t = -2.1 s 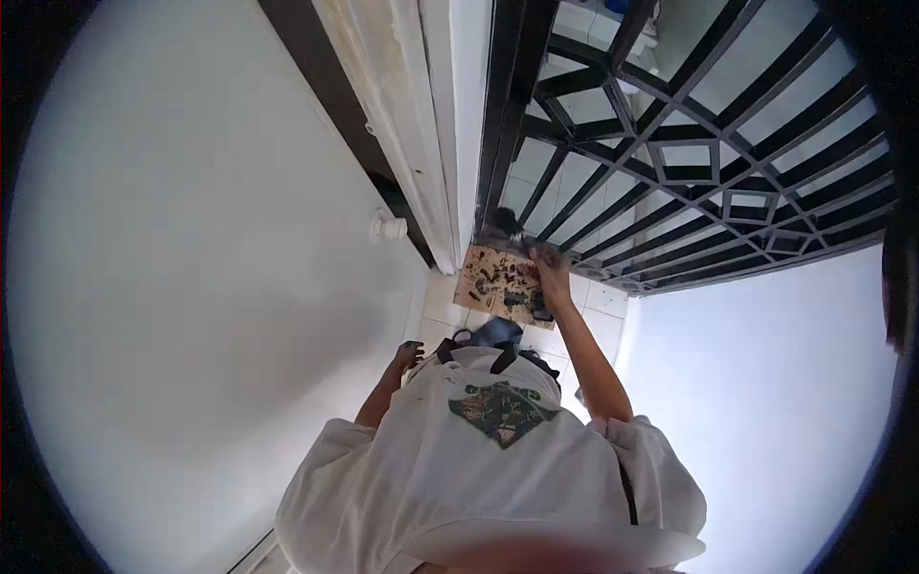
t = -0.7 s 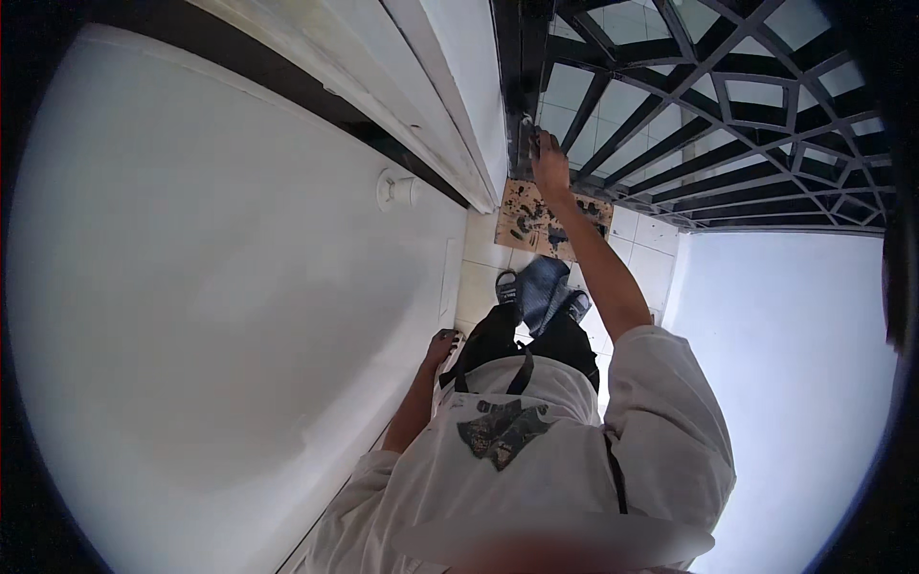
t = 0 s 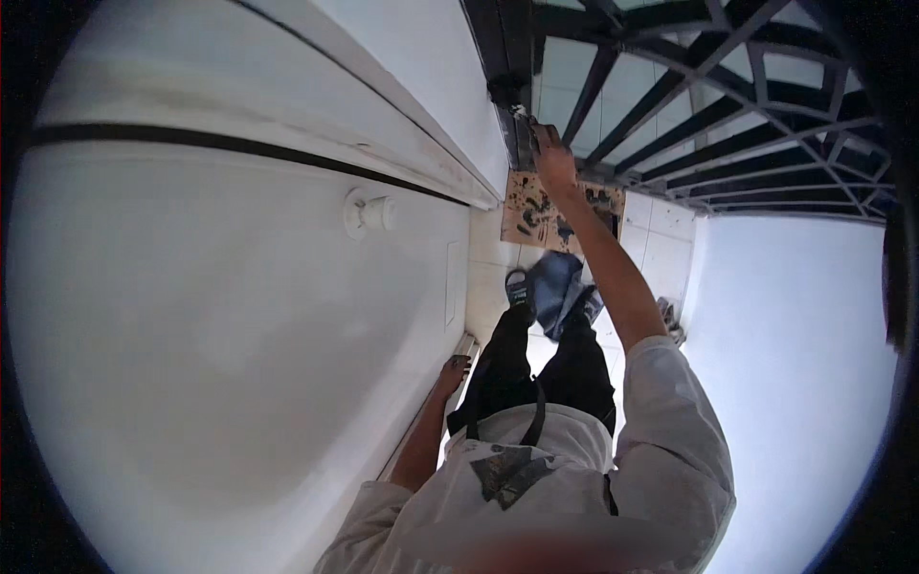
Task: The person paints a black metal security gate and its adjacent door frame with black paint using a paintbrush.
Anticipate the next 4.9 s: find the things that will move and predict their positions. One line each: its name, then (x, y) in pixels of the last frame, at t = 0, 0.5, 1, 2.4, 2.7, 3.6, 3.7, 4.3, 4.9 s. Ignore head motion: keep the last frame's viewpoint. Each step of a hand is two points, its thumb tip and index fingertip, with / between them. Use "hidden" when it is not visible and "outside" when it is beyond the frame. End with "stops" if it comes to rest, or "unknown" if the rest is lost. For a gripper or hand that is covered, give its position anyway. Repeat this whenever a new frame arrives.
black-bristled paintbrush: (520, 112) (514, 111) (520, 118) (518, 111) (526, 130) (516, 115) (520, 122) (513, 116) (518, 143)
right hand: (538, 149)/(538, 124) (531, 147)/(533, 124) (533, 151)/(537, 132) (532, 144)/(534, 127) (538, 156)/(540, 141) (528, 140)/(526, 137) (529, 144)/(532, 139) (522, 134)/(520, 132) (525, 163)/(531, 153)

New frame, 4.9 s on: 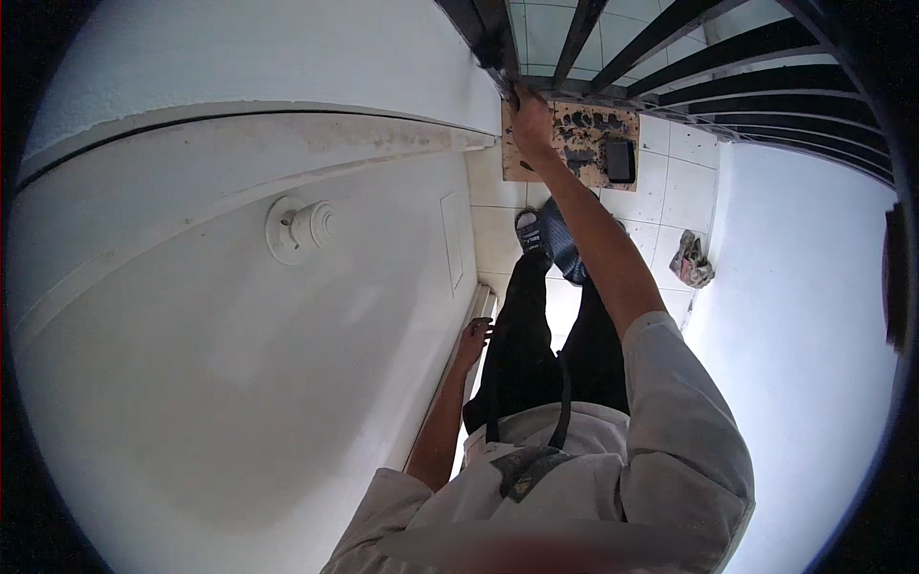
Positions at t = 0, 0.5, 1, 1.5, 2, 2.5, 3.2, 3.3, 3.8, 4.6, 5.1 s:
black-bristled paintbrush: (503, 76) (502, 80) (509, 63) (497, 74) (496, 74) (496, 69) (490, 58) (498, 60) (515, 96) (508, 90) (501, 80)
right hand: (515, 99)/(521, 85) (505, 83)/(507, 90) (529, 82)/(526, 90) (511, 80)/(503, 85) (510, 86)/(503, 87) (515, 87)/(500, 88) (516, 75)/(506, 82) (528, 89)/(514, 95) (525, 94)/(520, 102) (518, 90)/(519, 101) (514, 81)/(515, 90)

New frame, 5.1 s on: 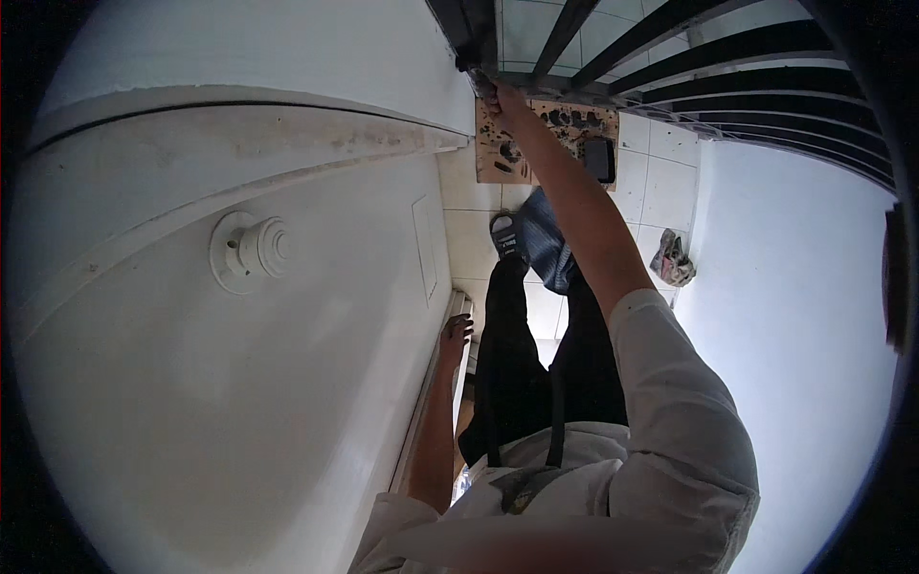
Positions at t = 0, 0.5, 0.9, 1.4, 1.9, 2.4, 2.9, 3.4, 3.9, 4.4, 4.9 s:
black-bristled paintbrush: (477, 76) (476, 75) (496, 93) (487, 87) (478, 76) (507, 97) (561, 212) (514, 123) (482, 88) (516, 123) (508, 112)
left hand: (462, 320)/(468, 316) (469, 323)/(476, 317) (470, 323)/(478, 319) (475, 332)/(482, 330) (478, 335)/(486, 333) (483, 326)/(489, 324) (472, 297)/(479, 293) (542, 268)/(545, 265) (542, 301)/(542, 296) (538, 298)/(539, 291) (480, 195)/(476, 191)
right hand: (491, 77)/(492, 87) (492, 80)/(477, 82) (500, 96)/(495, 107) (494, 104)/(504, 100) (490, 93)/(492, 90) (521, 120)/(521, 103) (573, 216)/(568, 216) (515, 128)/(523, 134) (486, 90)/(494, 91) (526, 125)/(523, 138) (516, 124)/(519, 117)

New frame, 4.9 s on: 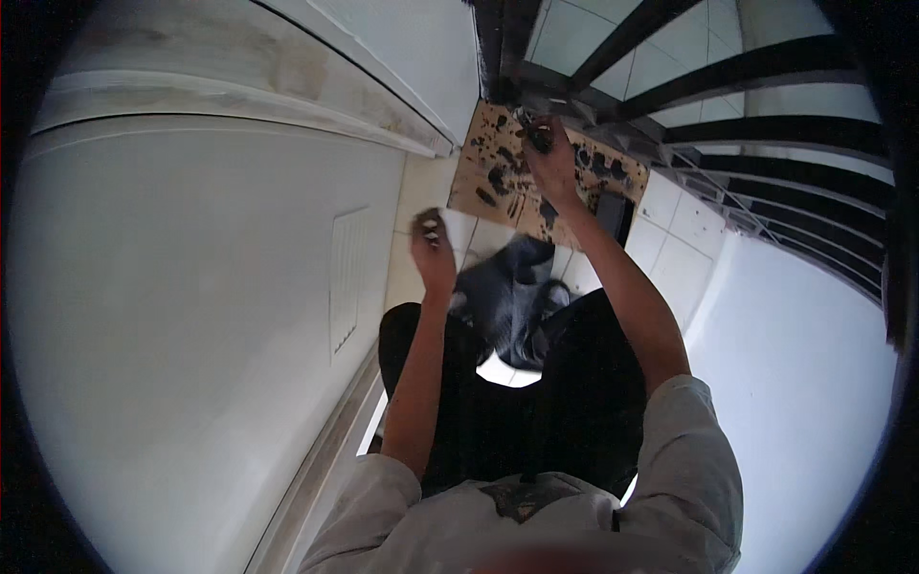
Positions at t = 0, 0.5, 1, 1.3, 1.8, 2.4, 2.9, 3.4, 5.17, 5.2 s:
black-bristled paintbrush: (523, 116) (522, 96) (571, 130) (599, 147) (610, 153) (505, 86) (498, 60) (501, 39) (497, 92) (496, 93)
left hand: (441, 228)/(438, 220) (351, 131)/(313, 127) (351, 135)/(322, 117) (353, 139)/(326, 114) (355, 135)/(327, 111) (349, 127)/(328, 107) stops
right hand: (528, 137)/(535, 128) (535, 119)/(543, 102) (583, 173)/(584, 143) (610, 204)/(613, 168) (617, 205)/(621, 169) (508, 101)/(524, 85) (499, 82)/(514, 70) (511, 74)/(523, 61) (506, 103)/(514, 88) (506, 103)/(514, 88)

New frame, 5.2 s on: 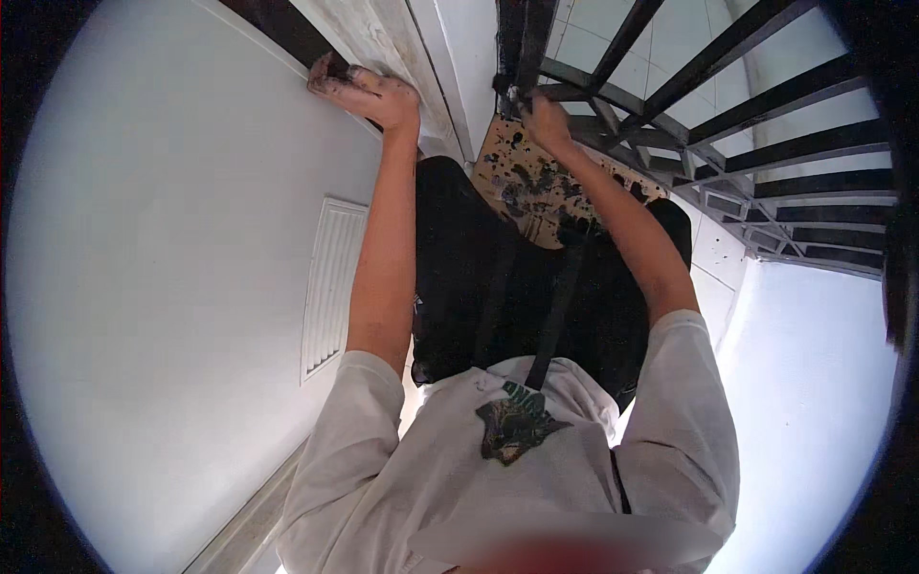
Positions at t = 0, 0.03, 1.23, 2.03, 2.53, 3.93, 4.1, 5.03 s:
black-bristled paintbrush: (514, 96) (513, 96) (510, 121) (504, 128) (504, 131) (521, 112) (522, 72) (663, 221)
left hand: (353, 68)/(337, 59) (353, 69)/(337, 59) (360, 74)/(332, 61) (367, 75)/(326, 70) (356, 77)/(326, 70) (366, 74)/(331, 73) (365, 74)/(340, 69) (350, 66)/(316, 67)
right hand: (524, 107)/(532, 93) (523, 106)/(532, 92) (512, 140)/(518, 129) (503, 142)/(510, 135) (504, 143)/(512, 136) (529, 145)/(531, 118) (537, 106)/(540, 84) (676, 222)/(676, 219)

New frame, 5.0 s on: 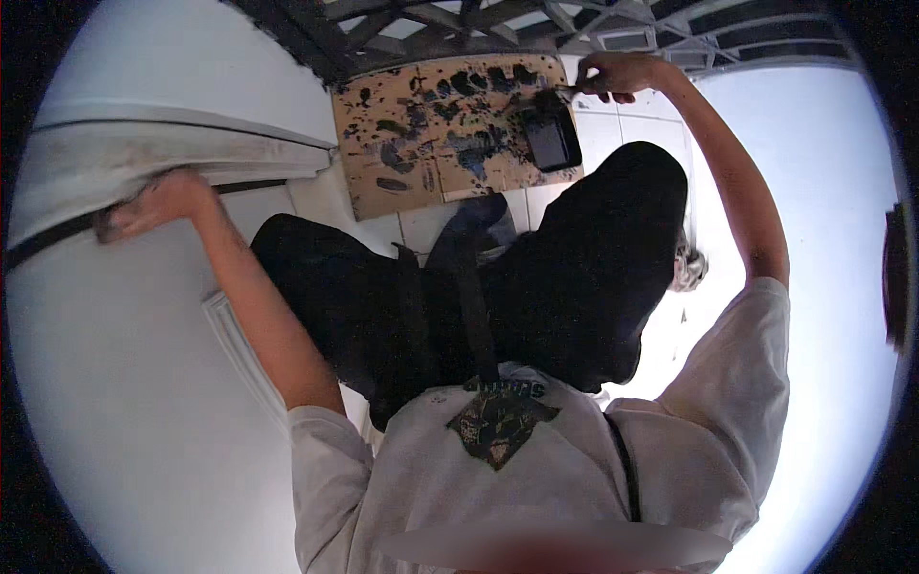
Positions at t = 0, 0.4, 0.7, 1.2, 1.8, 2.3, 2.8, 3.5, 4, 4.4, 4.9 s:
black-bristled paintbrush: (566, 95) (564, 126) (564, 123) (572, 118) (563, 129) (553, 125) (556, 124) (510, 143) (493, 146) (504, 110) outside
left hand: (135, 180)/(114, 205) (128, 177)/(100, 215) (134, 179)/(108, 221) (119, 198)/(110, 204) (131, 184)/(111, 200) (130, 186)/(112, 200) (142, 173)/(111, 205) (136, 177)/(114, 199) (140, 170)/(104, 217) (139, 172)/(107, 205) (142, 192)/(122, 198)
right hand: (581, 89)/(580, 84) (575, 126)/(579, 126) (565, 122)/(571, 120) (585, 119)/(590, 116) (567, 130)/(573, 127) (562, 130)/(567, 127) (570, 125)/(570, 120) (533, 138)/(525, 129) (514, 149)/(499, 141) (541, 111)/(532, 103) outside

